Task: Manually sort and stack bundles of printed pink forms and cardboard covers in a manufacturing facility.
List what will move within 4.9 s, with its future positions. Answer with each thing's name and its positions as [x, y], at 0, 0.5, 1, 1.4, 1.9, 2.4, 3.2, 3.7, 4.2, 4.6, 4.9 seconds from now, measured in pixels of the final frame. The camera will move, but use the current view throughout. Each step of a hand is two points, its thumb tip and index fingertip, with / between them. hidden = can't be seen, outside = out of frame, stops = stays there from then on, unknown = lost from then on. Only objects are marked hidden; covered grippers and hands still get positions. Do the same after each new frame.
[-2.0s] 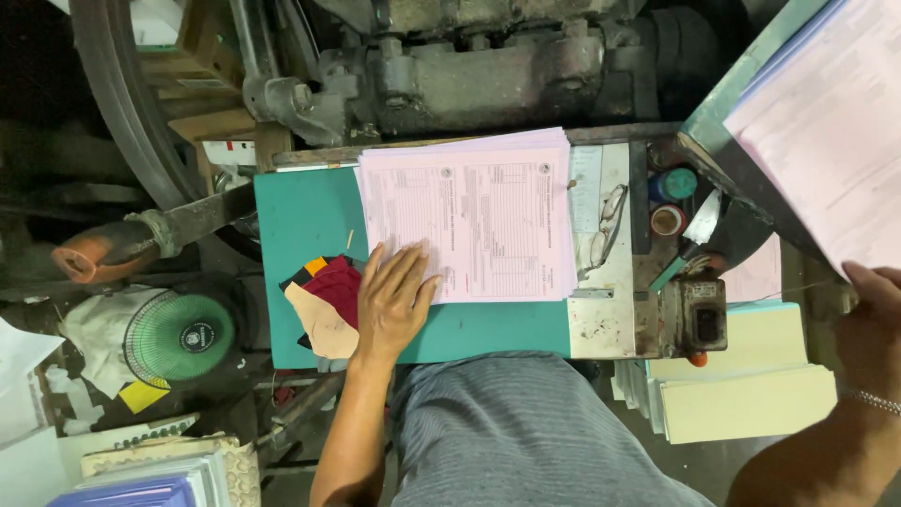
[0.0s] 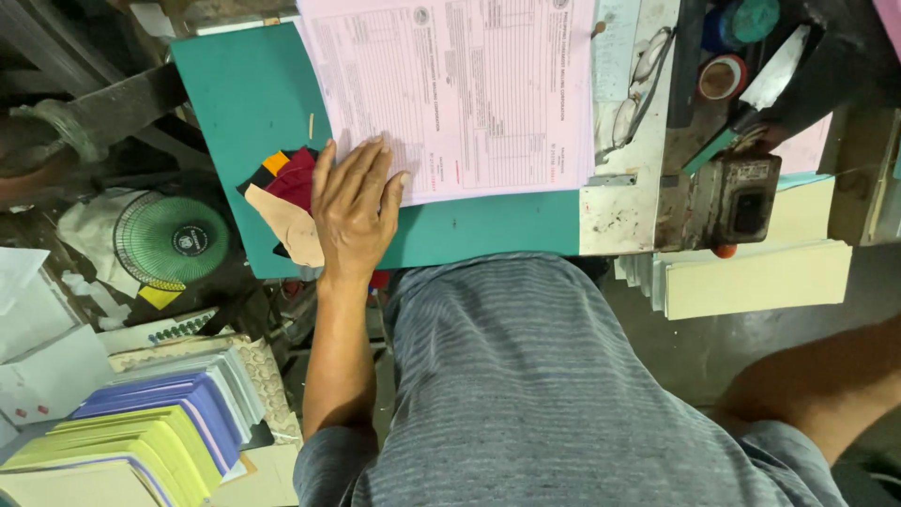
pink form sheet: hidden hidden outside [449, 111] [448, 111] [448, 111] hidden hidden hidden hidden hidden
pink form sheet: hidden outside outside outside hidden hidden [424, 102] [447, 118] stops
pink form sheet: hidden hidden outside outside outside [871, 14] outside hidden hidden hidden outside
left hand: [401, 174]/[387, 153] outside [362, 115]/[364, 85] [407, 223]/[382, 188] [395, 200]/[382, 175] [433, 51]/outside [368, 205]/[363, 178] [389, 210]/[376, 187] [395, 180]/[380, 156] outside outside

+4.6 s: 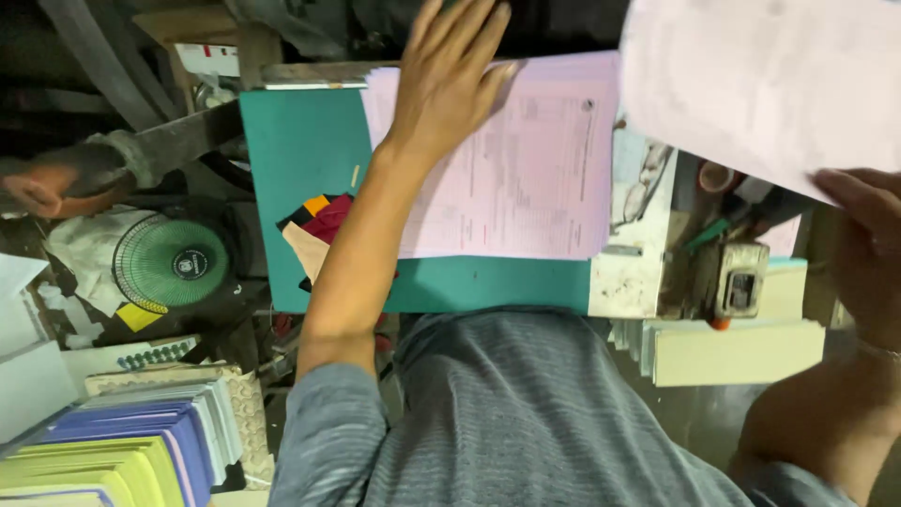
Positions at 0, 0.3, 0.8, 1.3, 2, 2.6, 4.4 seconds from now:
pink form sheet: hidden [539, 18] [476, 159] [484, 177] [484, 177] hidden hidden
pink form sheet: outside outside outside hidden hidden [481, 111] [498, 176]
pink form sheet: hidden [867, 106] [867, 106] outside [816, 102] outside outside
pink form sheet: hidden hidden hidden hidden hidden [885, 93] outside
left hand: [506, 68]/[499, 13] [465, 54]/[465, 36] [406, 248]/[411, 226] [426, 246]/[414, 220] [481, 123]/[478, 85] [405, 197]/[407, 171] [482, 40]/outside

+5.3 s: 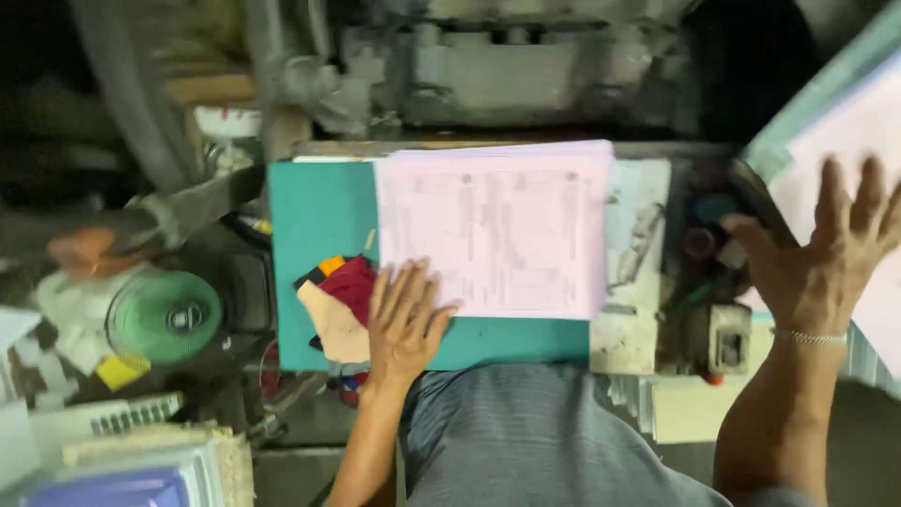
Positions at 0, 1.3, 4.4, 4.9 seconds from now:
pink form sheet: [852, 176] [578, 42] [502, 273] [501, 266]
left hand: [458, 313]/[440, 282] [458, 160]/[460, 152] [413, 321]/[435, 305] [467, 295]/[450, 259]
right hand: [792, 230]/[837, 199] [665, 84]/[648, 97] unknown

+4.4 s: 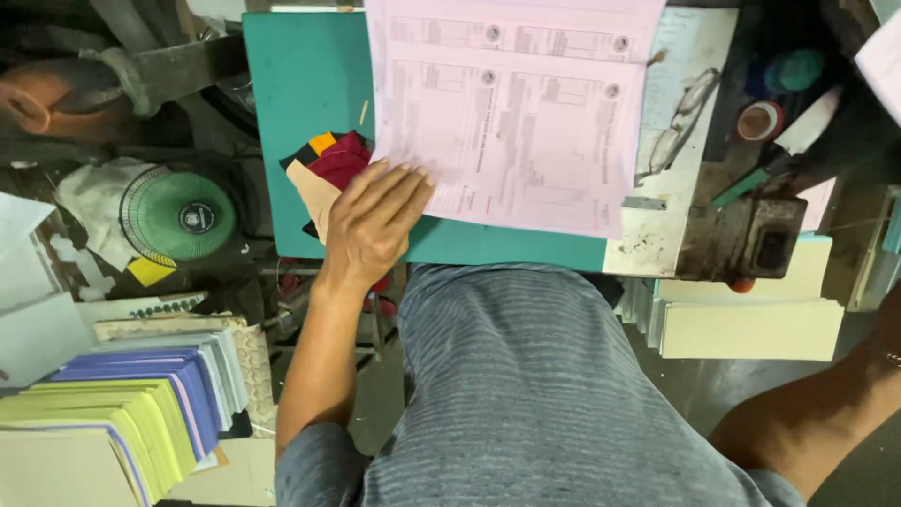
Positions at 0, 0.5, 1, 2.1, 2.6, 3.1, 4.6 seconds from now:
pink form sheet: hidden hidden outside [498, 124] [498, 124] [498, 124] hidden
pink form sheet: hidden hidden outside hidden hidden outside [521, 108]
left hand: [405, 203]/[429, 184] [466, 174]/[448, 128] [499, 4]/outside [458, 220]/[443, 172] [467, 130]/[466, 79] outside [461, 197]/[452, 71]

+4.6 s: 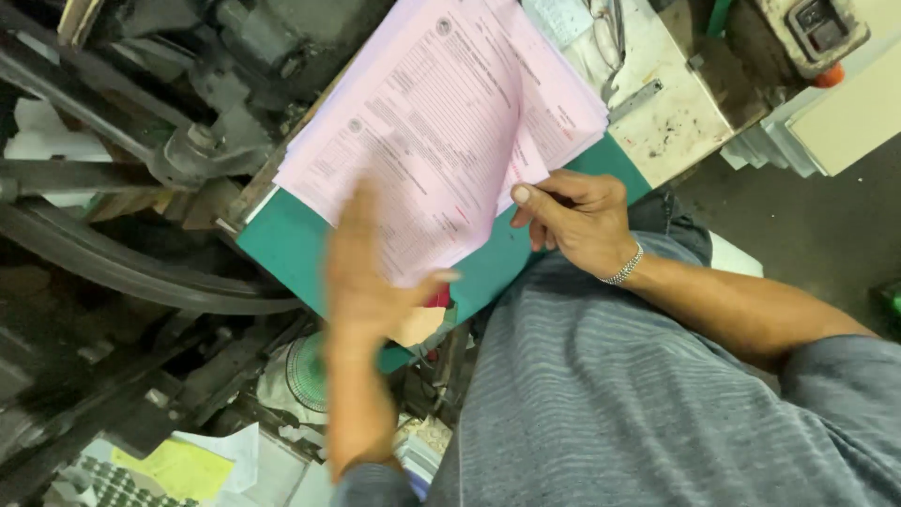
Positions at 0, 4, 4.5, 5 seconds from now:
few pink form sheets: hidden [276, 338] [270, 325] [270, 291]
left hand: [418, 250]/[325, 170] [306, 370]/[293, 359] [308, 370]/[295, 361] [309, 343]/[279, 330]

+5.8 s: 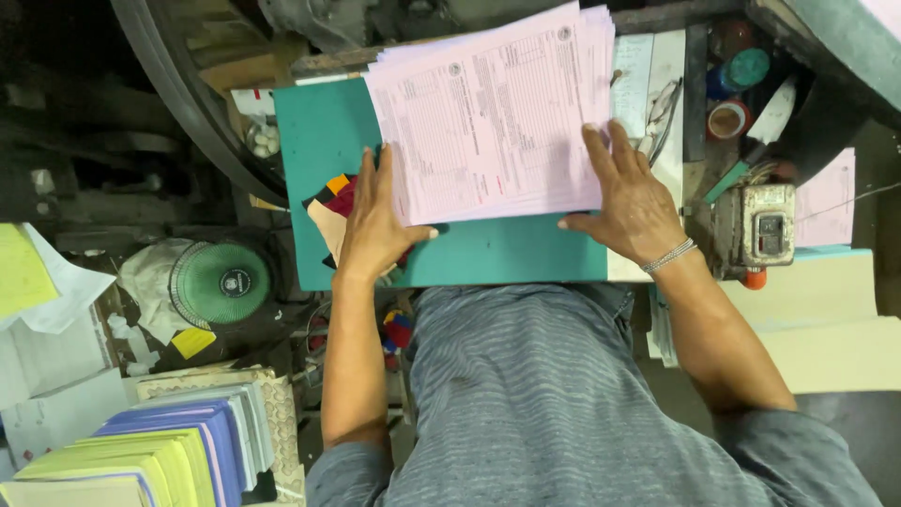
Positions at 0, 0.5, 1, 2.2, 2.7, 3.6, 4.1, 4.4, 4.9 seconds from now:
bundle of printed pink forms: [493, 120] [489, 127] [487, 130] [570, 223] [528, 271] [514, 248] [519, 260] [514, 269] [528, 279]
left hand: [435, 241]/[379, 146] [425, 171]/[381, 130] [410, 147]/[407, 137] [404, 276]/[393, 243] [442, 278]/[393, 241] [449, 300]/[381, 233] [422, 290]/[413, 231] [442, 287]/[422, 234] [452, 263]/[443, 234]
right hand: [566, 235]/[600, 123] [564, 204]/[610, 135] [585, 183]/[622, 133] [672, 259]/[671, 236] [630, 269]/[689, 222] [597, 290]/[633, 223] [656, 253]/[657, 231] [633, 279]/[664, 232] [615, 259]/[653, 216]

